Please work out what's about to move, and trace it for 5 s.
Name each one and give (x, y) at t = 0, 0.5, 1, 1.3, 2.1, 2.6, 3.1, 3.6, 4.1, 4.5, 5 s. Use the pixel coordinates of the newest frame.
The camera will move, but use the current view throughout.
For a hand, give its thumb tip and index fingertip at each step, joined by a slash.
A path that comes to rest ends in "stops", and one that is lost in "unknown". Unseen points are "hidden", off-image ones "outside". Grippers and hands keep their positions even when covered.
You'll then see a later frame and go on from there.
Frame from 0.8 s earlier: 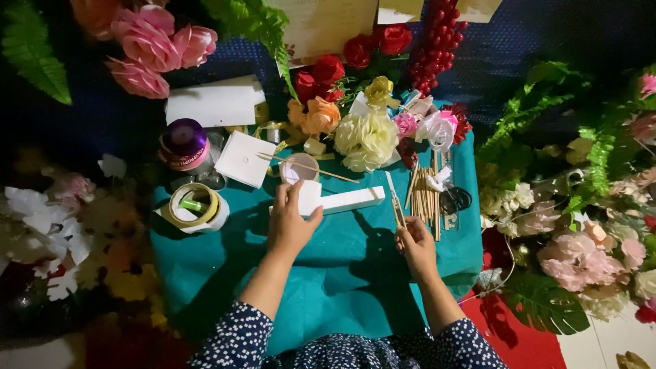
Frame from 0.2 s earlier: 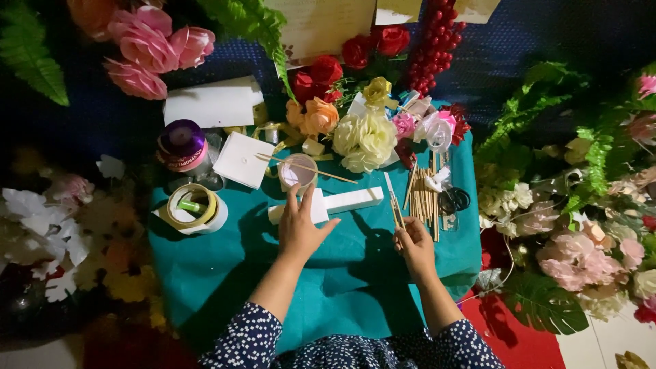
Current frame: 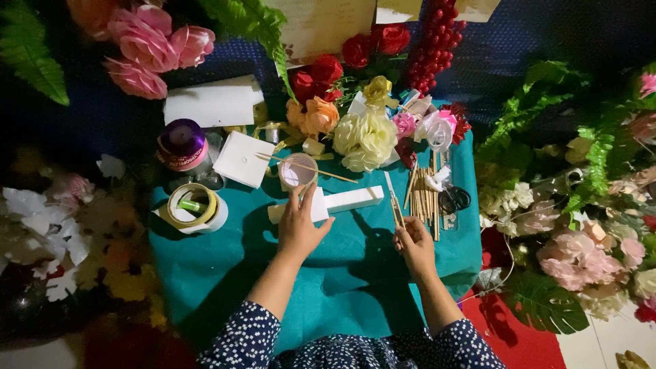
small white foam block: (317, 204) (317, 203) (318, 202) (317, 202) (302, 201) (283, 205) (281, 206) (280, 207) (283, 207) (287, 204) (286, 202)
left hand: (332, 218)/(314, 184) (333, 217)/(315, 182) (334, 218)/(314, 181) (336, 219)/(322, 193) (316, 224)/(314, 215) (287, 219)/(283, 210) (295, 226)/(281, 212) (288, 222)/(262, 208) (280, 224)/(257, 220) (290, 218)/(265, 218) (300, 219)/(269, 203)

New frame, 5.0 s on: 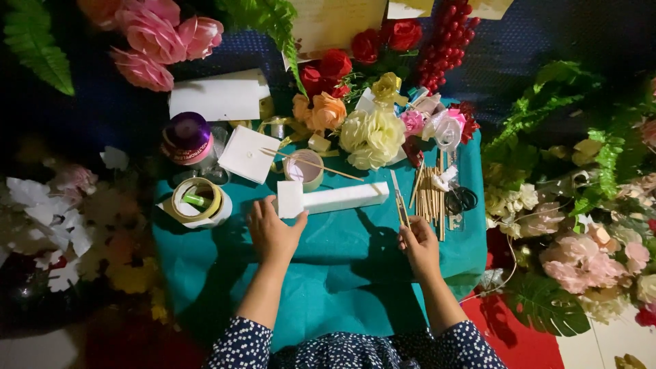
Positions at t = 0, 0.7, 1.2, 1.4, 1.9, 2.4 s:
small white foam block: (290, 199) (312, 197) (303, 193) (310, 197) stops
left hand: (305, 216)/(274, 199) (311, 219)/(303, 192) (298, 211)/(293, 184) (302, 213)/(302, 187) (305, 213)/(308, 188) (306, 219)/(295, 184)

